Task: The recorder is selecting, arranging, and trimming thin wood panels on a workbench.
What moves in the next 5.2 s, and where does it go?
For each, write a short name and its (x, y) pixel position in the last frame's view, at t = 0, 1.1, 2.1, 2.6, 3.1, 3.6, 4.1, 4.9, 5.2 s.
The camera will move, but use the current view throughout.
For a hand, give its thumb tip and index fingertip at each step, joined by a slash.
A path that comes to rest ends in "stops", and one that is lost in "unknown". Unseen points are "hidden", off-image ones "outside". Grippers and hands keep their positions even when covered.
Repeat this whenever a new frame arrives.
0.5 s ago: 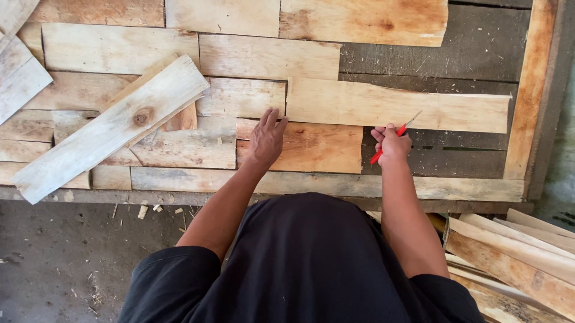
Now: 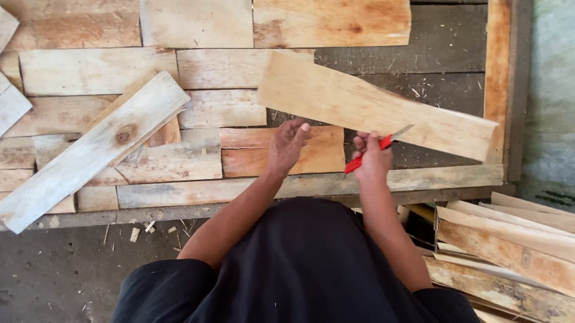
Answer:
long pale wood veneer panel: (377, 109) (344, 98) (351, 97) (344, 105) (342, 101) (343, 101) (342, 100) stops
red utility knife: (381, 145) (374, 176) (382, 167) (375, 55) (367, 20) (365, 19) (363, 17) hidden hidden
left hand: (306, 125)/(306, 127) (324, 56)/(324, 61) (339, 174)/(349, 133) (338, 151)/(344, 133) (337, 149)/(343, 131) (336, 150)/(343, 130) (337, 147)/(343, 129) stops
right hand: (375, 133)/(370, 135) (365, 175)/(368, 174) (373, 164)/(377, 162) (369, 69)/(382, 45) (365, 43)/(376, 10) (363, 40)/(374, 8) (362, 37)/(373, 6) (363, 32)/(369, 16) (363, 35)/(370, 19)

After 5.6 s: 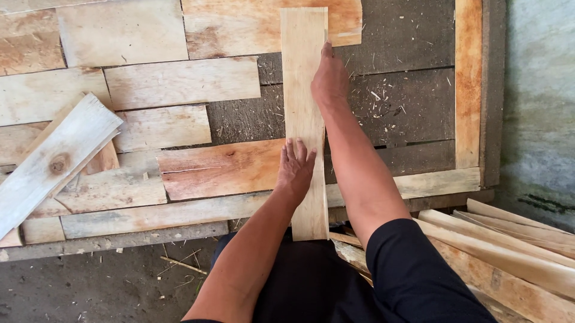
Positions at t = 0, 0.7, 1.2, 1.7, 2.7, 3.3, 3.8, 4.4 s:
red utility knife: hidden (326, 75) (325, 90) (327, 106) (328, 134) (354, 146) (348, 101) (373, 117)
thin wood sliver: hidden hidden hidden (324, 80) (324, 80) (324, 80) (346, 91) (371, 104)
right hand: (325, 57)/(332, 45) (329, 89)/(334, 63) (329, 105)/(334, 79) (329, 124)/(335, 96) (323, 159)/(335, 131) (344, 162)/(354, 136) (328, 113)/(332, 113) (340, 122)/(352, 127)

